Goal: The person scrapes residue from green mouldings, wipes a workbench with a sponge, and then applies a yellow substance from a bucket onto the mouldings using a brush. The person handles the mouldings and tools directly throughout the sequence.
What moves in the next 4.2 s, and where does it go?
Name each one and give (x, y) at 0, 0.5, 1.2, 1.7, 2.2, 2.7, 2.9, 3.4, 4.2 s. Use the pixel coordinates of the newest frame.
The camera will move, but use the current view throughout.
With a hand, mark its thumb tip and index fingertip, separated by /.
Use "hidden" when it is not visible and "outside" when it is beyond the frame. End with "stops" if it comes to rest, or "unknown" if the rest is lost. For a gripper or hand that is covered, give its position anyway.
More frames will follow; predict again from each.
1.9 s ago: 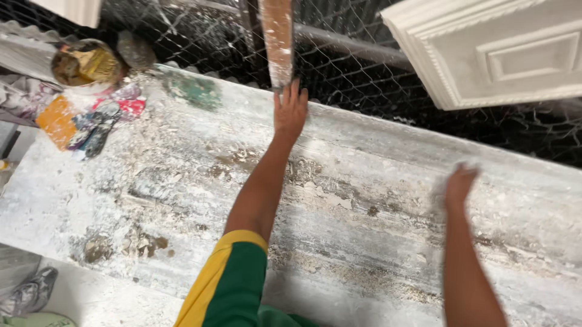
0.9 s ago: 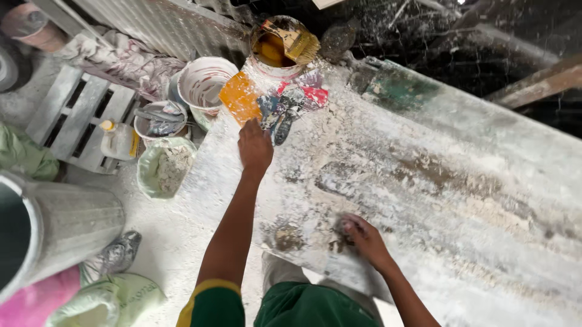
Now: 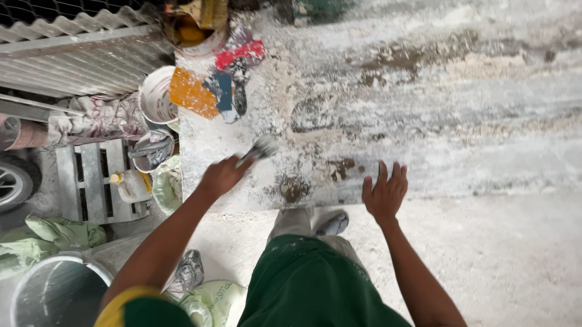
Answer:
small plaster-stained brush with dark purple handle: (254, 154) (245, 168) (220, 201) (238, 203) (320, 177) (285, 128) (277, 116) (256, 106) (254, 81)
left hand: (245, 169)/(256, 154) (217, 187)/(238, 174) (205, 213)/(227, 209) (218, 212)/(241, 212) (310, 196)/(319, 186) (276, 152)/(285, 141) (255, 149)/(274, 133) (254, 129)/(268, 120) (248, 102)/(267, 95)
right hand: (368, 178)/(382, 164) (386, 176)/(399, 167) (383, 182)/(399, 168) (389, 189)/(401, 171) (402, 176)/(406, 166) (391, 150)/(402, 137) (391, 154)/(402, 140) (392, 155)/(403, 143) (394, 157)/(403, 145)

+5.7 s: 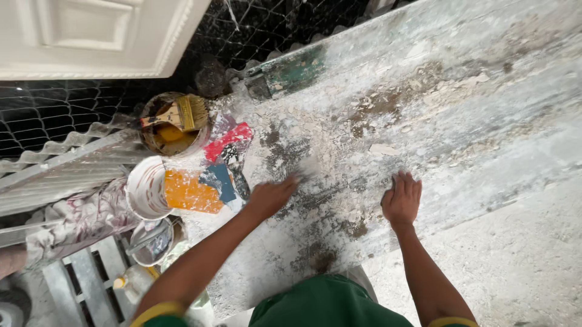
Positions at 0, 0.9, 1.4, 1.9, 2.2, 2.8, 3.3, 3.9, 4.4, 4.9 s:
orange plastic scraper: (192, 192) (192, 192) (186, 184) (158, 199) (224, 197) (339, 116) (403, 69) (414, 125) (283, 256) (309, 244)
small plaster-stained brush with dark purple handle: (298, 176) (293, 206) (240, 167) (216, 183) (205, 191) stops
left hand: (285, 194)/(296, 185) (283, 213)/(287, 209) (169, 183)/(167, 186) (137, 203)/(134, 201) (221, 185)/(212, 170) (328, 107)/(326, 110) (400, 76)/(392, 76) (404, 115)/(394, 110) (269, 246)/(255, 235) (304, 227)/(290, 215)
right hand: (392, 189)/(395, 176) (303, 199)/(302, 199) (260, 170)/(262, 165) (243, 188)/(242, 185) (296, 174)/(294, 174) (403, 135)/(396, 134) (452, 127)/(446, 110) (452, 118)/(446, 98) (486, 151)/(473, 154) (477, 172)/(459, 162)

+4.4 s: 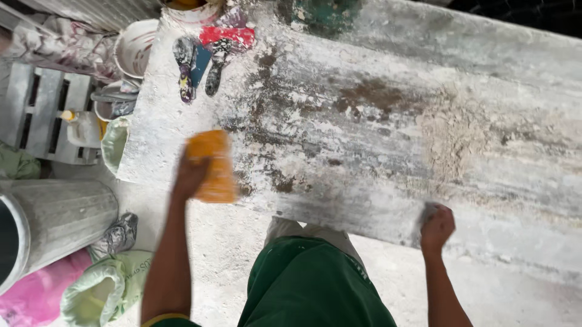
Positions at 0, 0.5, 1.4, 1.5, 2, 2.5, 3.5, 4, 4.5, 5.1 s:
orange plastic scraper: (212, 166) (240, 172) (494, 212) (500, 208) (474, 240) (379, 166) (370, 107) (388, 108) (433, 94) (481, 100)
left hand: (207, 153)/(203, 137) (248, 158)/(244, 142) (502, 193)/(496, 168) (504, 196)/(499, 180) (466, 231)/(465, 219) (376, 150)/(372, 144) (381, 102)/(377, 86) (390, 97)/(383, 81) (428, 85)/(425, 75) (474, 97)/(458, 77)
right hand: (443, 207)/(432, 205) (421, 212)/(414, 198) (498, 249)/(507, 237) (516, 245)/(524, 232) (514, 249)/(522, 232) (516, 237)/(526, 222) (538, 207)/(550, 193) (534, 208)/(546, 196) (529, 208)/(542, 197) outside

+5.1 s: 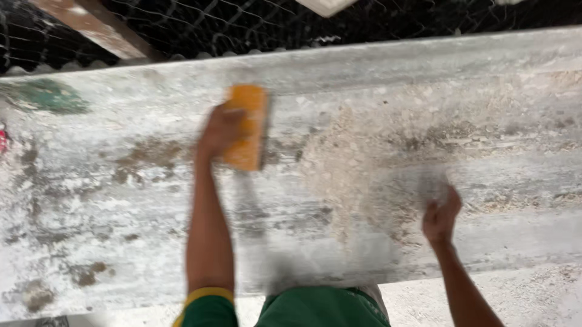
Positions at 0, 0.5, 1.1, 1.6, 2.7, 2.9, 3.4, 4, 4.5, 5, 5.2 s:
orange plastic scraper: (246, 127) (416, 126) (438, 155) (387, 217) (478, 247) (577, 227) (577, 245) (465, 241) (550, 201) (368, 198) (435, 167)
left hand: (250, 121)/(235, 103) (421, 112)/(421, 108) (436, 140)/(429, 139) (390, 214)/(385, 203) (491, 257)/(492, 259) outside (568, 253)/outside (447, 251)/(478, 253) (559, 216)/(563, 215) (371, 190)/(363, 181) (439, 160)/(430, 158)
right hand: (432, 201)/(442, 183) (466, 190)/(472, 169) (480, 179)/(491, 162) (471, 230)/(482, 211) outside/(575, 276) (580, 287)/(566, 274) outside/(568, 316) (571, 268)/(560, 258) outside (534, 203)/(541, 189) (529, 202)/(535, 187)

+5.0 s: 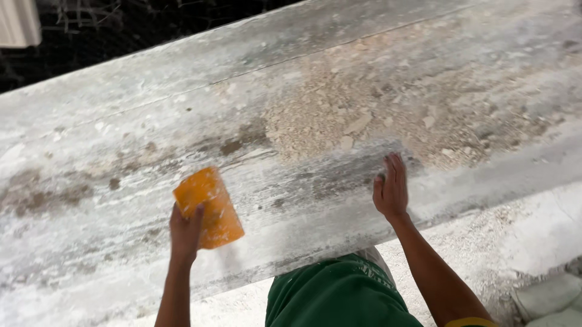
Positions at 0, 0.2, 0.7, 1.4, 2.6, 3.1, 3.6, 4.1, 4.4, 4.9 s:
orange plastic scraper: (209, 207) (282, 158) (177, 156) (273, 108) (419, 108) (476, 141) (415, 184) outside (432, 146) (563, 77)
left hand: (208, 199)/(204, 190) (282, 151)/(278, 150) (200, 147)/(195, 142) (275, 97)/(274, 85) (421, 108)/(419, 101) (479, 137)/(462, 123) (427, 191)/(434, 192) outside (438, 139)/(425, 137) (564, 64)/(547, 66)
right hand: (382, 176)/(390, 159) (379, 175)/(386, 157) (380, 179)/(389, 161) (479, 158)/(490, 143) (527, 127)/(534, 112) (527, 146)/(540, 132) (568, 181)/(574, 171) outside (558, 118)/(549, 110) (575, 117)/(569, 108)

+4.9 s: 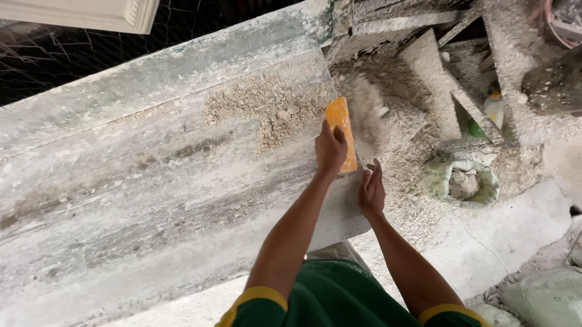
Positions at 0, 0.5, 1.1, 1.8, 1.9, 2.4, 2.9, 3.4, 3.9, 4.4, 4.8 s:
orange plastic scraper: (341, 134) (227, 169) (146, 154) (256, 90) (271, 107) (299, 129) (173, 301) outside outside outside outside
left hand: (335, 124)/(329, 124) (236, 163)/(228, 160) (148, 134)/(150, 141) (278, 81)/(267, 74) (292, 93)/(275, 83) (297, 146)/(294, 138) (150, 305)/(159, 292) outside outside outside outside
right hand: (366, 169)/(375, 157) (359, 171)/(370, 164) (363, 171)/(373, 165) (358, 175)/(369, 165) (358, 174)/(369, 165) (360, 162)/(369, 155) (212, 207)/(213, 206) outside outside outside outside

